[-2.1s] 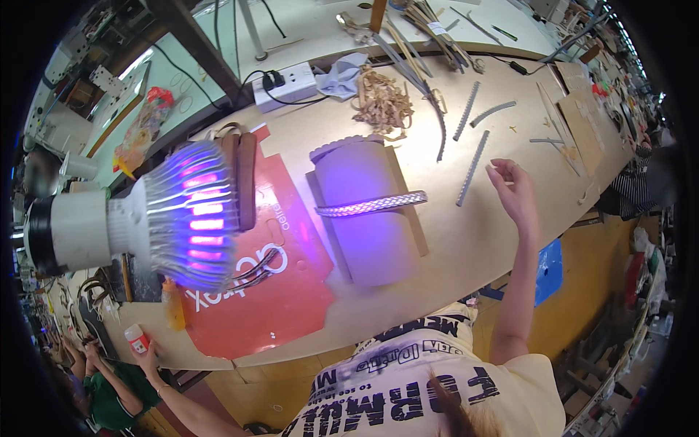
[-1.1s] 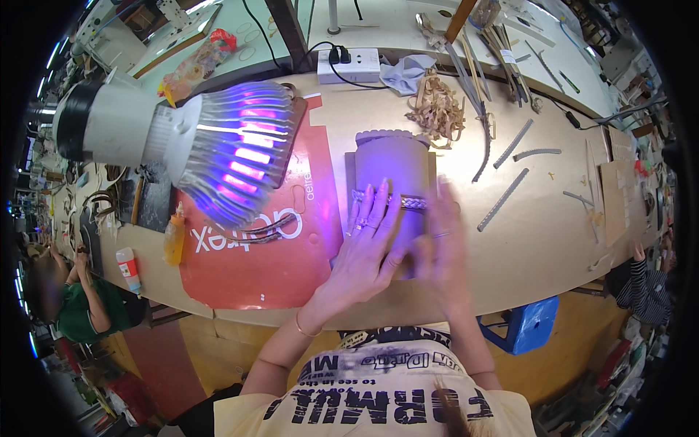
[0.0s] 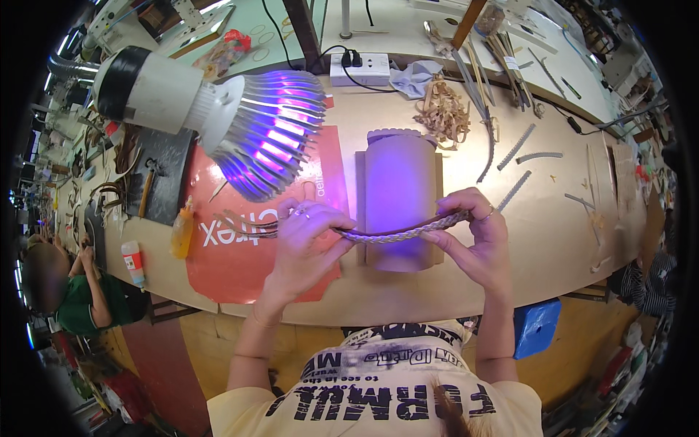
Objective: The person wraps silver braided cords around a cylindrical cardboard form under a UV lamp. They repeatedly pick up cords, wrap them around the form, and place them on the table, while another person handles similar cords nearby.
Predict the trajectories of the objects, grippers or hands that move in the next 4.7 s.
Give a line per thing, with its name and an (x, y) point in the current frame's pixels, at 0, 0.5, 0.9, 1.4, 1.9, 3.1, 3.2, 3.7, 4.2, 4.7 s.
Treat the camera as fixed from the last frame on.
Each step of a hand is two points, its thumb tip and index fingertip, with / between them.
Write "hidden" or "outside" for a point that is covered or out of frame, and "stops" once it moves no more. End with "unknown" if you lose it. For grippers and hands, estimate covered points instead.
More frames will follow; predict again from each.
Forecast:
silver braided cord with brown backing: (402, 234) (383, 214) (384, 200) (383, 164) (336, 236) (268, 249) stops
silver braided cord: (513, 191) (513, 191) (513, 191) (513, 191) (513, 191) (507, 202) (513, 209) (550, 203) (549, 202) (536, 193)
left hand: (355, 241)/(350, 224) (337, 249)/(332, 239) (322, 248)/(309, 205) (306, 193)/(303, 158) (262, 228)/(263, 211) (455, 416)/(480, 421) (489, 425)/(510, 435) (478, 436)/outside outside outside
right hand: (428, 234)/(439, 203) (410, 200)/(428, 118) (438, 147)/(461, 77) (447, 125)/(450, 93) (386, 215)/(379, 183) (509, 178)/(519, 185) (512, 180)/(517, 184) (526, 188)/(529, 192) (525, 184)/(525, 186) (520, 185)/(523, 181)

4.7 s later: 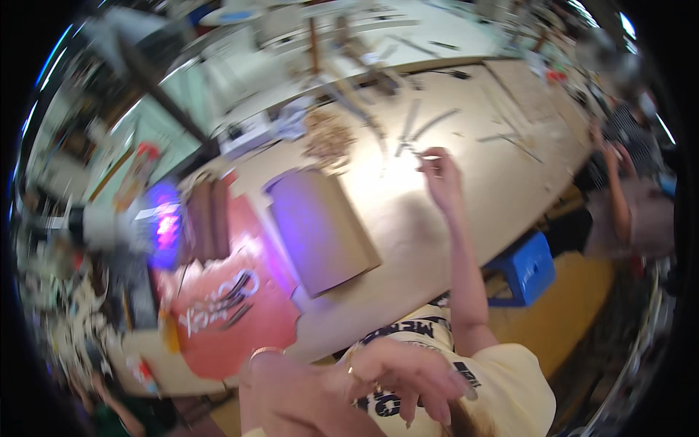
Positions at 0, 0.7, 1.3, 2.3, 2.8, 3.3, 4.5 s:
silver braided cord: (421, 161) (360, 215) (351, 215) (275, 236) (217, 265) (225, 255) (249, 159)
left hand: outside/(401, 425) (221, 189)/(219, 178) (224, 183)/(222, 179) (225, 191)/(222, 181) (233, 198)/(229, 184) (233, 221)/(228, 201) (209, 259)/(214, 255)
right hand: (423, 160)/(425, 154) (359, 201)/(360, 202) (354, 208)/(356, 208) (281, 210)/(277, 203) (221, 215)/(219, 195) (224, 184)/(224, 166) (261, 153)/(257, 153)

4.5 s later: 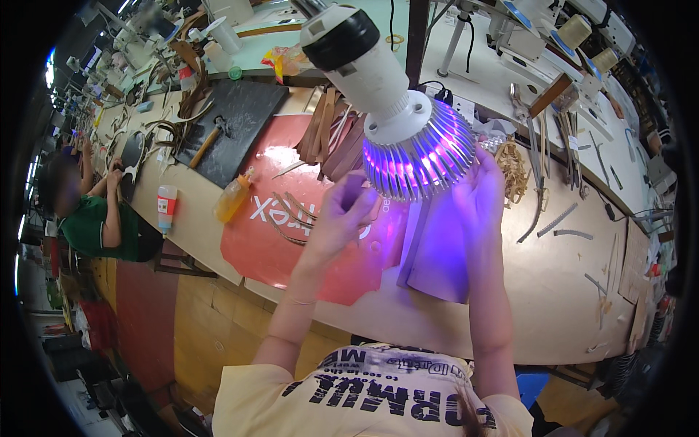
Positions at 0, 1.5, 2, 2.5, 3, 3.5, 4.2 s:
silver braided cord: (484, 149) (507, 242) (476, 225) (459, 245) (451, 243) (469, 295) (457, 329)
brown leather strip: (399, 197) (478, 237) (448, 227) (439, 222) (431, 217) (438, 210) (428, 205)
left hand: (366, 186)/(371, 185) (459, 220)/(458, 202) (435, 220)/(429, 199) (415, 210)/(420, 193) (406, 206)/(406, 190) (402, 204)/(397, 186) (390, 199)/(388, 183)
right hand: (475, 145)/(465, 138) (511, 243)/(505, 259) (492, 230)/(489, 230) (439, 231)/(440, 230) (435, 228)/(431, 222) (462, 279)/(456, 276) (449, 318)/(441, 317)

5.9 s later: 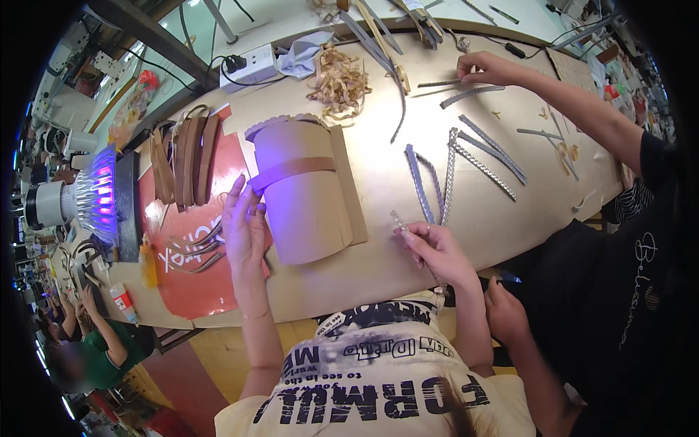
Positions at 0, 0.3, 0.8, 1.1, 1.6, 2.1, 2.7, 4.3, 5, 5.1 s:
silver braided cord: (421, 253) (453, 213) (445, 211) (447, 208) (450, 203) (437, 200) (491, 223) (485, 149) (490, 153) (490, 153)
right hand: (403, 232)/(393, 233) (463, 175)/(431, 170) (461, 168)/(429, 158) (470, 161)/(446, 148) (475, 158)/(452, 141) (461, 168)/(440, 159) (507, 191)/(490, 181) (505, 214)/(502, 197) (541, 253)/(531, 239) (540, 254)/(531, 240)

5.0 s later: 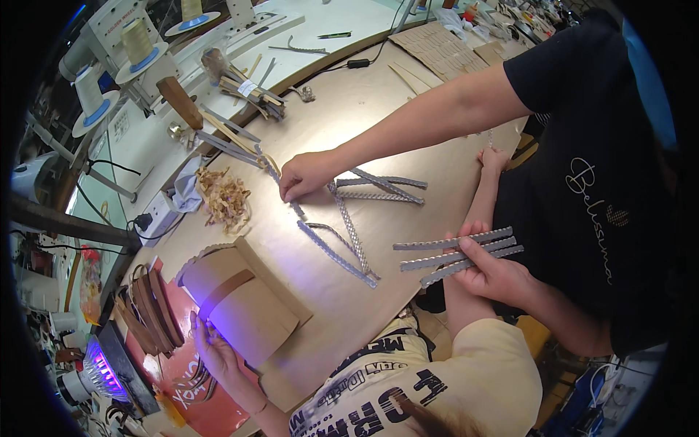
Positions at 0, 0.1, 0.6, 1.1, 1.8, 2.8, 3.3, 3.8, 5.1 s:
silver braided cord: (335, 257) (335, 257) (335, 257) (332, 258) (341, 327) (343, 287) stops
left hand: (197, 322)/(192, 310) (196, 323)/(191, 311) (200, 328)/(192, 318) (340, 292)/(322, 267) (311, 300)/(332, 285) (364, 302)/(337, 276) (284, 312)/(275, 280) (266, 110)/(245, 91) (325, 234)/(328, 218)
right hand: (468, 235)/(451, 231) (467, 237)/(450, 232) (472, 250)/(458, 241) (380, 288)/(370, 290) (338, 276)/(323, 264) (263, 155)/(267, 147) (283, 102)/(287, 101) (334, 88)/(337, 89) (377, 216)/(378, 213)

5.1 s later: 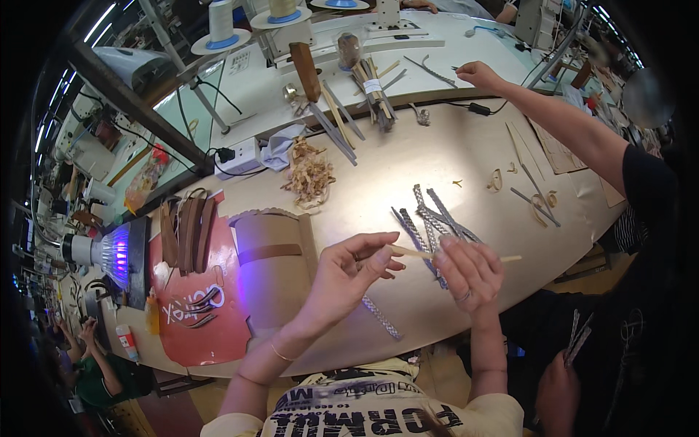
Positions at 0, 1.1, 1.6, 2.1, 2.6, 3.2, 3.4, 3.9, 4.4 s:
thin tan tape strip: (450, 257) (391, 312) (407, 391) (399, 382) (403, 352) (405, 306) (414, 303) (416, 300) (402, 301)
silver braided cord: (430, 71) (430, 71) (430, 71) (430, 71) (430, 71) (521, 239) (531, 242) (526, 244) (521, 235)
left hand: (385, 251)/(395, 239) (350, 307)/(353, 298) (365, 378)/(369, 371) (354, 366)/(358, 365) (352, 339)/(355, 335) (345, 292)/(346, 291) (357, 289)/(358, 287) (356, 285)/(358, 283) (335, 286)/(337, 286)
right hand: (438, 258)/(440, 257) (387, 306)/(388, 308) (395, 386)/(403, 383) (394, 381)/(399, 377) (442, 310)/(456, 291) (522, 220)/(521, 219) (536, 233)/(530, 226) (529, 241)/(528, 232) (525, 233)/(523, 225)

